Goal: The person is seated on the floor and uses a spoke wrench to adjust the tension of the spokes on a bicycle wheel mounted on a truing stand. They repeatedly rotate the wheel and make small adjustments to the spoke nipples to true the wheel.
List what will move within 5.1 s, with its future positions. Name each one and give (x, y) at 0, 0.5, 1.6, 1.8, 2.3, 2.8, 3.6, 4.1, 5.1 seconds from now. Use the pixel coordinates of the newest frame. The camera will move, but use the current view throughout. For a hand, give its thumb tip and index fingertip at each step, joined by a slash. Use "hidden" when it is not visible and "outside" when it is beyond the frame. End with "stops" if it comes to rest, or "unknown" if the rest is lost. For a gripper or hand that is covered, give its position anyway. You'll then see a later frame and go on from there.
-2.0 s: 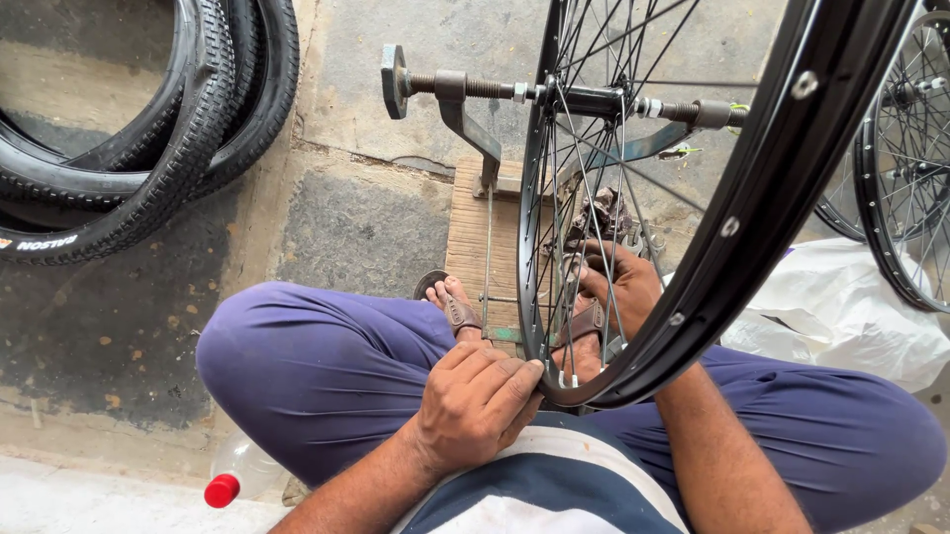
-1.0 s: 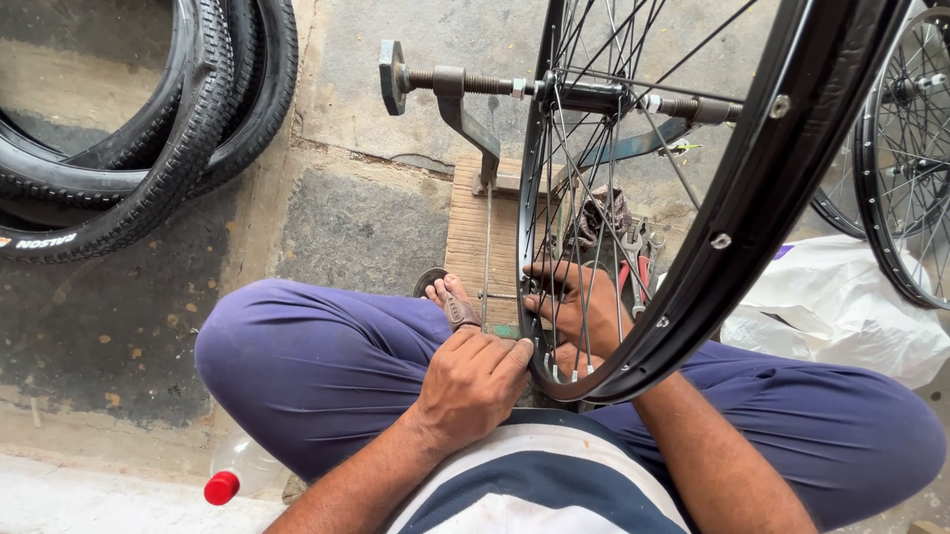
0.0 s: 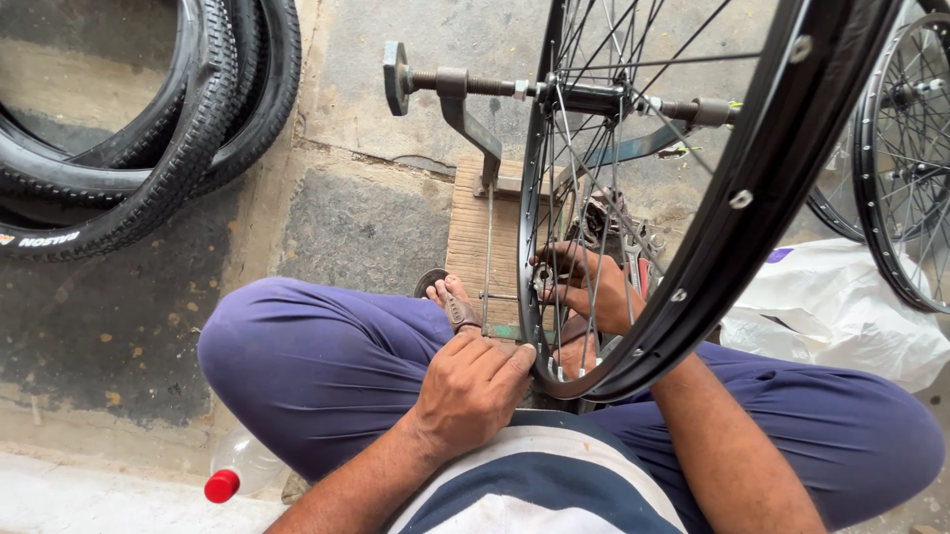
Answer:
small metal spoke wrench: (543, 277) (533, 280) (560, 276) (556, 280) (565, 268) (580, 258) stops
left hand: (525, 373)/(528, 349) (527, 376)/(531, 347) (540, 393)/(539, 359) (531, 384)/(532, 351) (572, 416)/(549, 365) (521, 372)/(521, 336) (528, 381)/(530, 344) (552, 393)/(543, 357) (526, 372)/(530, 342)
right hand: (545, 293)/(538, 259) (538, 289)/(524, 264) (558, 287)/(566, 264) (554, 292)/(556, 267) (563, 280)/(566, 258) (577, 270)/(587, 248) stops

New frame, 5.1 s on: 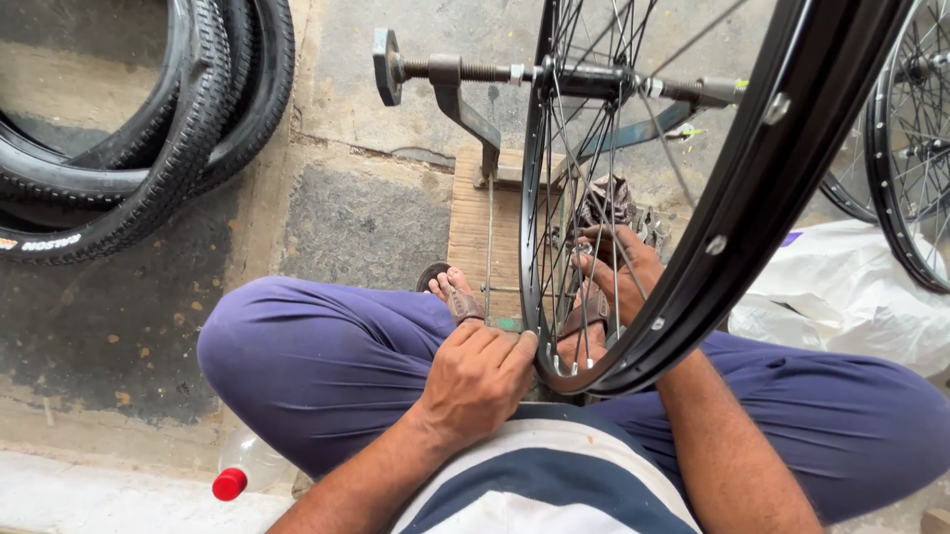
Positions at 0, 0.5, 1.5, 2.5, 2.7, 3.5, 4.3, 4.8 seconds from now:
small metal spoke wrench: (583, 246) (582, 248) (538, 275) (536, 273) (548, 257) (584, 252) stops
left hand: (529, 365)/(532, 335) (542, 382)/(541, 352) (536, 383)/(537, 348) (543, 388)/(532, 349) (515, 239)/(512, 219) (562, 252)/(540, 200) (548, 388)/(551, 357) (527, 373)/(528, 335)
right hand: (579, 260)/(585, 242) (577, 260)/(584, 238) (543, 288)/(534, 263) (545, 283)/(539, 249) (556, 262)/(557, 247) (585, 259)/(591, 244) stops

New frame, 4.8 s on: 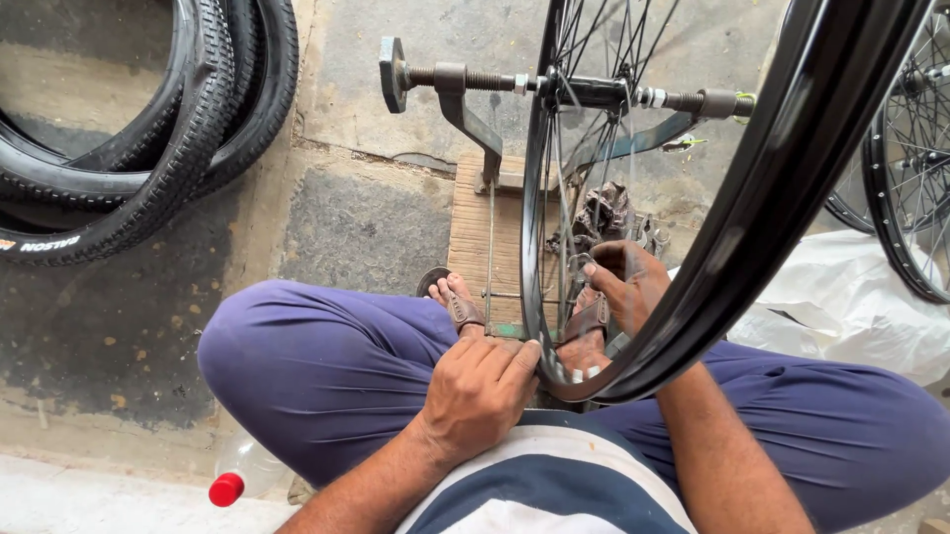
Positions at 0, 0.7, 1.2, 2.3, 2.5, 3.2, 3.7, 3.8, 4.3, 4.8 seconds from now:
small metal spoke wrench: (586, 261) (586, 259) (556, 276) (535, 278) (530, 281) (551, 294) (543, 294) (537, 299) (542, 291) (552, 276)
left hand: (531, 380)/(533, 342) (540, 389)/(541, 356) (532, 378)/(535, 345) (542, 386)/(541, 354) (541, 383)/(540, 352) (557, 394)/(545, 342) (551, 393)/(545, 360) (549, 392)/(544, 360) (548, 390)/(544, 356) (554, 399)/(546, 365)
right hand: (589, 268)/(595, 257) (588, 266)/(593, 255) (561, 280)/(562, 261) (531, 293)/(535, 262) (532, 289)/(521, 268) (558, 303)/(553, 275) (548, 301)/(538, 279) (548, 302)/(527, 280) (537, 307)/(537, 288) (553, 283)/(550, 250)

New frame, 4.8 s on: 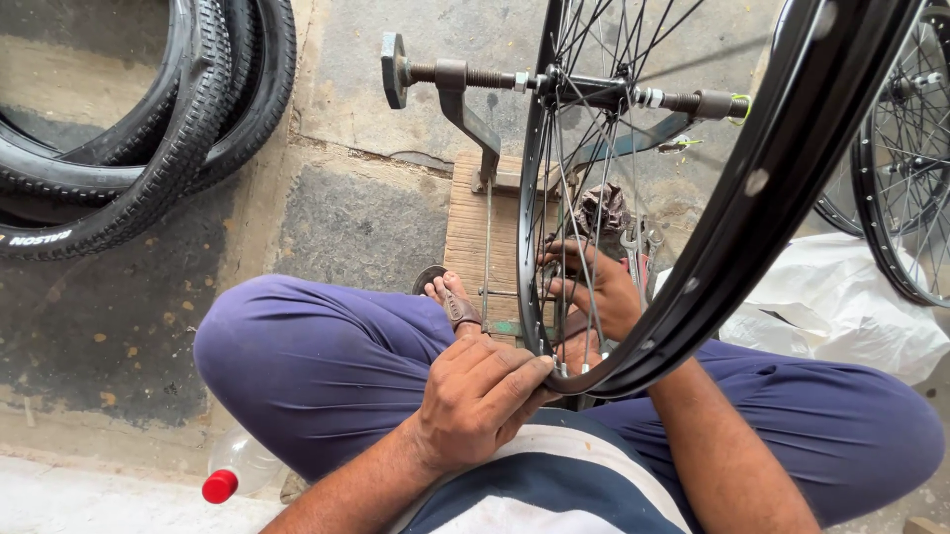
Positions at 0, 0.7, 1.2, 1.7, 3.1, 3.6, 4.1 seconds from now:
small metal spoke wrench: (549, 274) (534, 279) (572, 248) (587, 243) (572, 266) (593, 243) (540, 284)
left hand: (553, 395)/(545, 361) (542, 390)/(545, 359) (583, 427)/(564, 371) (524, 374)/(524, 335) (535, 381)/(538, 352) (529, 374)/(530, 344) (529, 376)/(531, 345)
right hand: (550, 282)/(547, 249) (526, 292)/(525, 271) (564, 256)/(570, 233) (581, 245)/(596, 222) (555, 271)/(562, 249) (587, 246)/(601, 218) (531, 294)/(542, 272)

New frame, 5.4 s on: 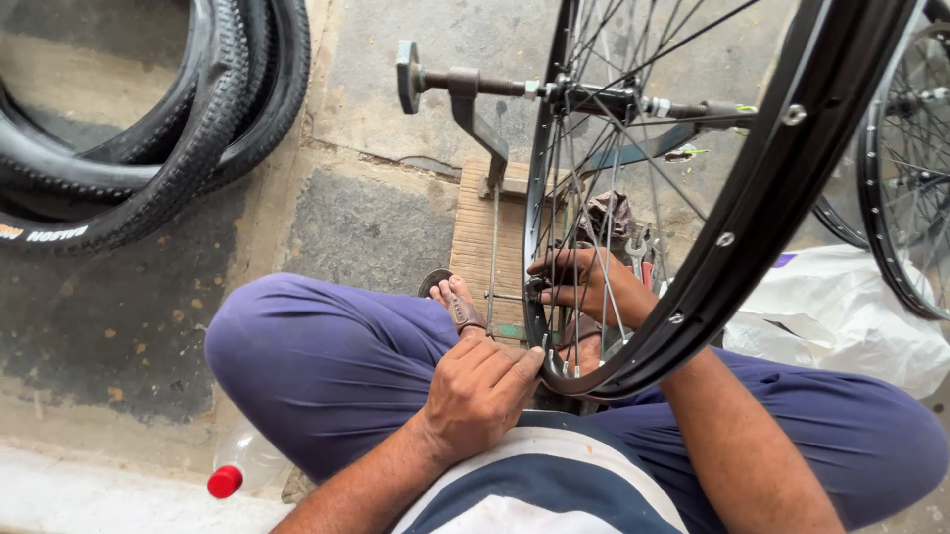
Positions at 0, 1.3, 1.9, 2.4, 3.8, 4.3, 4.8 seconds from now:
small metal spoke wrench: (536, 286) (591, 255) (591, 257) (581, 271) hidden hidden hidden
left hand: (534, 377)/(537, 348) (533, 378)/(535, 342) (562, 401)/(549, 361) (528, 371)/(531, 337) (483, 222)/(482, 211) (480, 265)/(477, 247) (500, 218)/(473, 185)
right hand: (545, 299)/(536, 274) (591, 263)/(600, 241) (590, 262)/(599, 243) (562, 274)/(566, 257) unknown

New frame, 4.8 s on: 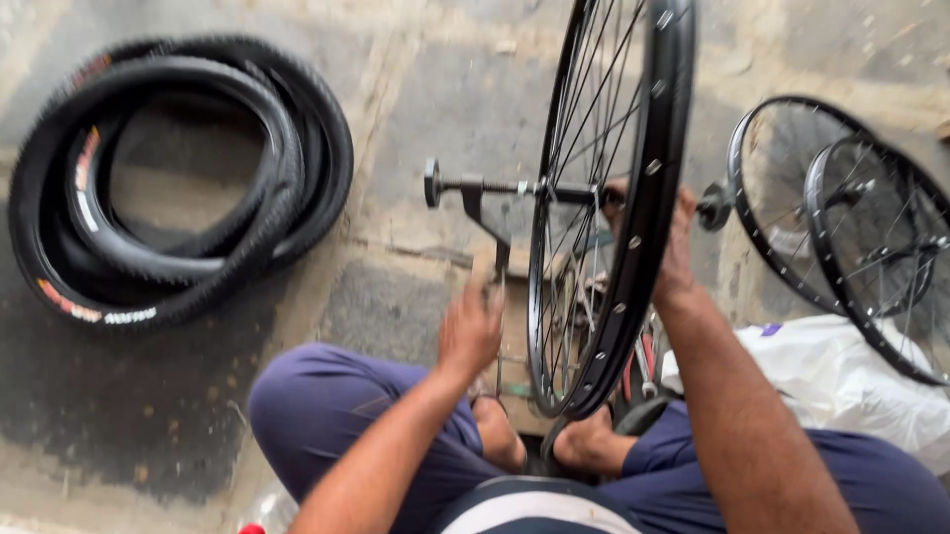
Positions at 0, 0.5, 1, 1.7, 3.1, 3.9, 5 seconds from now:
left hand: (507, 290)/(484, 265) (555, 350)/(592, 333) (466, 318)/(478, 331) (479, 322)/(487, 332) (535, 367)/(525, 357) (529, 369)/(515, 363) (524, 370)/(515, 359)
right hand: (611, 212)/(609, 196) (611, 199)/(613, 187) (602, 299)/(616, 250) (528, 404)/(557, 331) (540, 401)/(556, 328) (531, 409)/(554, 334) (529, 407)/(555, 332)

